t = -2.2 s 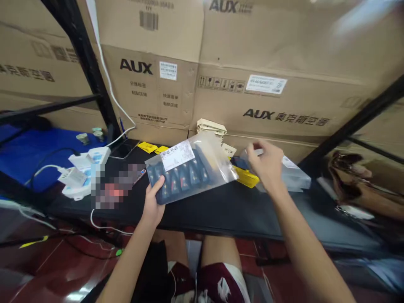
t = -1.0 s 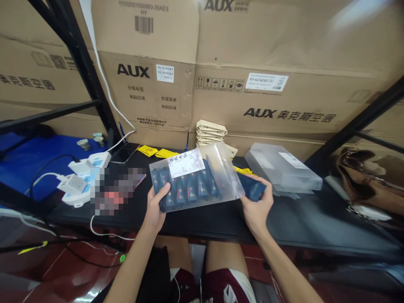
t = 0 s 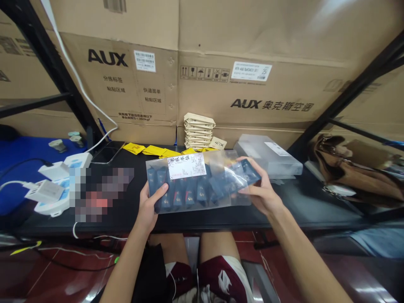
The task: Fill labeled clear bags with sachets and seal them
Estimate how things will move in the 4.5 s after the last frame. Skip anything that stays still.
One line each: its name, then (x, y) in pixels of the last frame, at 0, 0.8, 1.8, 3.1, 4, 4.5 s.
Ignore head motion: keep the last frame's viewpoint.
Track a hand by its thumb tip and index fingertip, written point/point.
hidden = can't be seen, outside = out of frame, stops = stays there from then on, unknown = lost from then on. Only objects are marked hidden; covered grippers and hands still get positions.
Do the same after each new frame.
clear labeled bag of dark sachets: (197, 180) (198, 179) (198, 184) (183, 173) (182, 176) (186, 177)
dark blue sachet: (235, 178) (248, 178) (222, 180) (205, 169) (206, 172) (209, 176)
left hand: (169, 183)/(164, 179) (165, 182)/(163, 179) (170, 184)/(166, 175) (159, 179)/(157, 172) (163, 182)/(160, 174) (166, 181)/(164, 174)
right hand: (235, 188)/(238, 161) (251, 185)/(231, 166) (216, 176)/(212, 176) unknown

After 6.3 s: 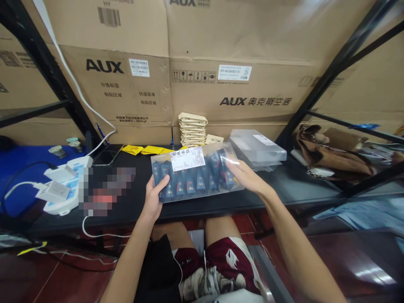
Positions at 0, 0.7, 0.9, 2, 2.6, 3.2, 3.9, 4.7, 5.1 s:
clear labeled bag of dark sachets: (197, 173) (146, 148) (145, 149) (198, 155) (198, 176) (203, 182) (206, 180) (206, 180) (209, 180)
left hand: (170, 173)/(168, 168) (130, 173)/(136, 168) (130, 172)/(138, 168) (182, 185)/(159, 162) (183, 160)/(170, 142) (178, 168)/(162, 147) (186, 171)/(182, 161) (189, 170)/(187, 165) (187, 161)/(190, 168)
right hand: (223, 160)/(222, 172) (194, 161)/(193, 166) (173, 181)/(167, 174) (216, 151)/(225, 137) (219, 162)/(211, 150) (232, 165)/(209, 178) (210, 153)/(195, 155) (223, 177)/(210, 157) (229, 155)/(231, 146)

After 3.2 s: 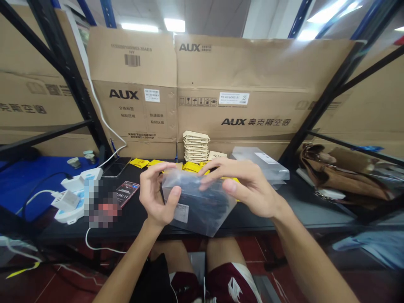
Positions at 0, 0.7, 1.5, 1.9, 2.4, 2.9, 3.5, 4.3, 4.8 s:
clear labeled bag of dark sachets: (198, 200) (202, 198) (203, 197) (206, 198) (204, 198) (204, 199) (208, 202) (208, 208) (209, 206)
left hand: (177, 185)/(165, 166) (185, 188)/(181, 179) (188, 187)/(186, 183) (186, 179)/(188, 185) (188, 179)/(184, 163) (187, 178)/(184, 164) (215, 173)/(217, 176) (217, 171)/(213, 176) (218, 172)/(220, 170)
right hand: (221, 187)/(203, 197) (205, 173)/(193, 174) (218, 196)/(207, 176) (225, 175)/(225, 168) (221, 175)/(228, 166) (225, 176)/(221, 169) (222, 179)/(221, 175) (225, 181)/(226, 181) (225, 178)/(225, 178)

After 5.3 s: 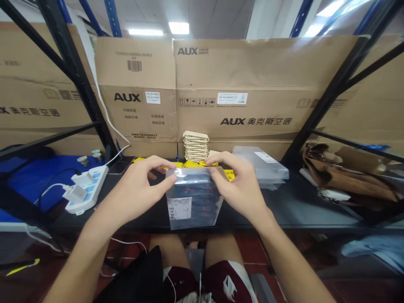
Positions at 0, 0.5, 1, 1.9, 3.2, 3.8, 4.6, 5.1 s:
clear labeled bag of dark sachets: (194, 198) (194, 198) (195, 198) (195, 199) (377, 210) (304, 192) (288, 180) (288, 180)
clear labeled bag for yellow sachets: (261, 162) (261, 162) (261, 162) (261, 162) (261, 162) (261, 162) (252, 161) (187, 192)
left hand: (176, 174)/(177, 168) (183, 172)/(182, 171) (184, 166)/(187, 171) (180, 172)/(182, 171) (251, 194)/(254, 185) (256, 183)/(258, 169) (239, 190)/(251, 178) (163, 186)/(152, 173)
right hand: (211, 168)/(205, 167) (186, 178)/(184, 170) (187, 166)/(190, 171) (189, 170)/(191, 178) outside (317, 200)/(328, 205) (264, 186)/(262, 179) (215, 180)/(207, 179)

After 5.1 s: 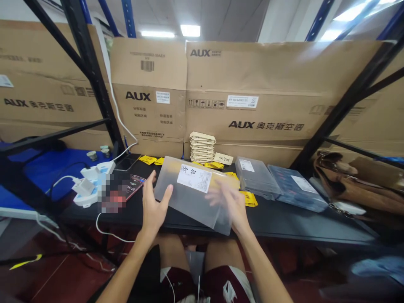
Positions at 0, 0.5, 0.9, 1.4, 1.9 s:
clear labeled bag for yellow sachets: (193, 194) (183, 185) (180, 182) (182, 185) (184, 189)
yellow sachet: (249, 199) (249, 199) (239, 200) (251, 205) (249, 191)
left hand: (169, 186)/(158, 172) (160, 183)/(162, 182) stops
right hand: (222, 184)/(213, 183) (229, 187)/(226, 189) (248, 210)/(241, 198) (258, 215)/(250, 200) (251, 198)/(254, 181)

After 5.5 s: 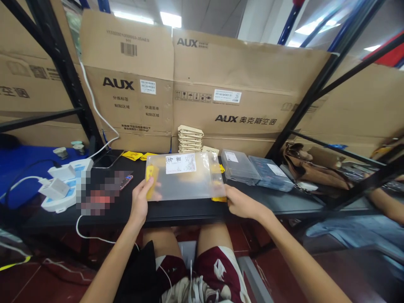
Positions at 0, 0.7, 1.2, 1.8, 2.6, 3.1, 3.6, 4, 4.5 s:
clear labeled bag for yellow sachets: (185, 176) (184, 170) (205, 187) (169, 157) (176, 163) (182, 165) (193, 172) (207, 185) (164, 157)
yellow sachet: (151, 179) (148, 179) (163, 176) (137, 176) (145, 177) (148, 177) (157, 180) (170, 183) (138, 176)
yellow sachet: (218, 193) (226, 170) (192, 192) (148, 174) (154, 173) (157, 173) (165, 178) (175, 182) (147, 171)
yellow sachet: hidden hidden hidden (194, 172) (198, 178) (213, 157) (196, 180) (178, 183) (148, 177)
left hand: (154, 176)/(158, 182) (151, 174)/(157, 180) (167, 180)/(169, 187) (152, 173)/(152, 174) (156, 174)/(155, 175) (160, 174)/(158, 176) (168, 178)/(166, 180) (181, 186)/(179, 181) (153, 172)/(151, 171)
right hand: (229, 202)/(210, 197) (222, 180)/(223, 167) (193, 194)/(192, 189) (208, 151)/(206, 154) (200, 181)/(196, 171) (210, 164)/(207, 153) (204, 168)/(201, 159) (187, 184)/(184, 182) (209, 158)/(207, 158)

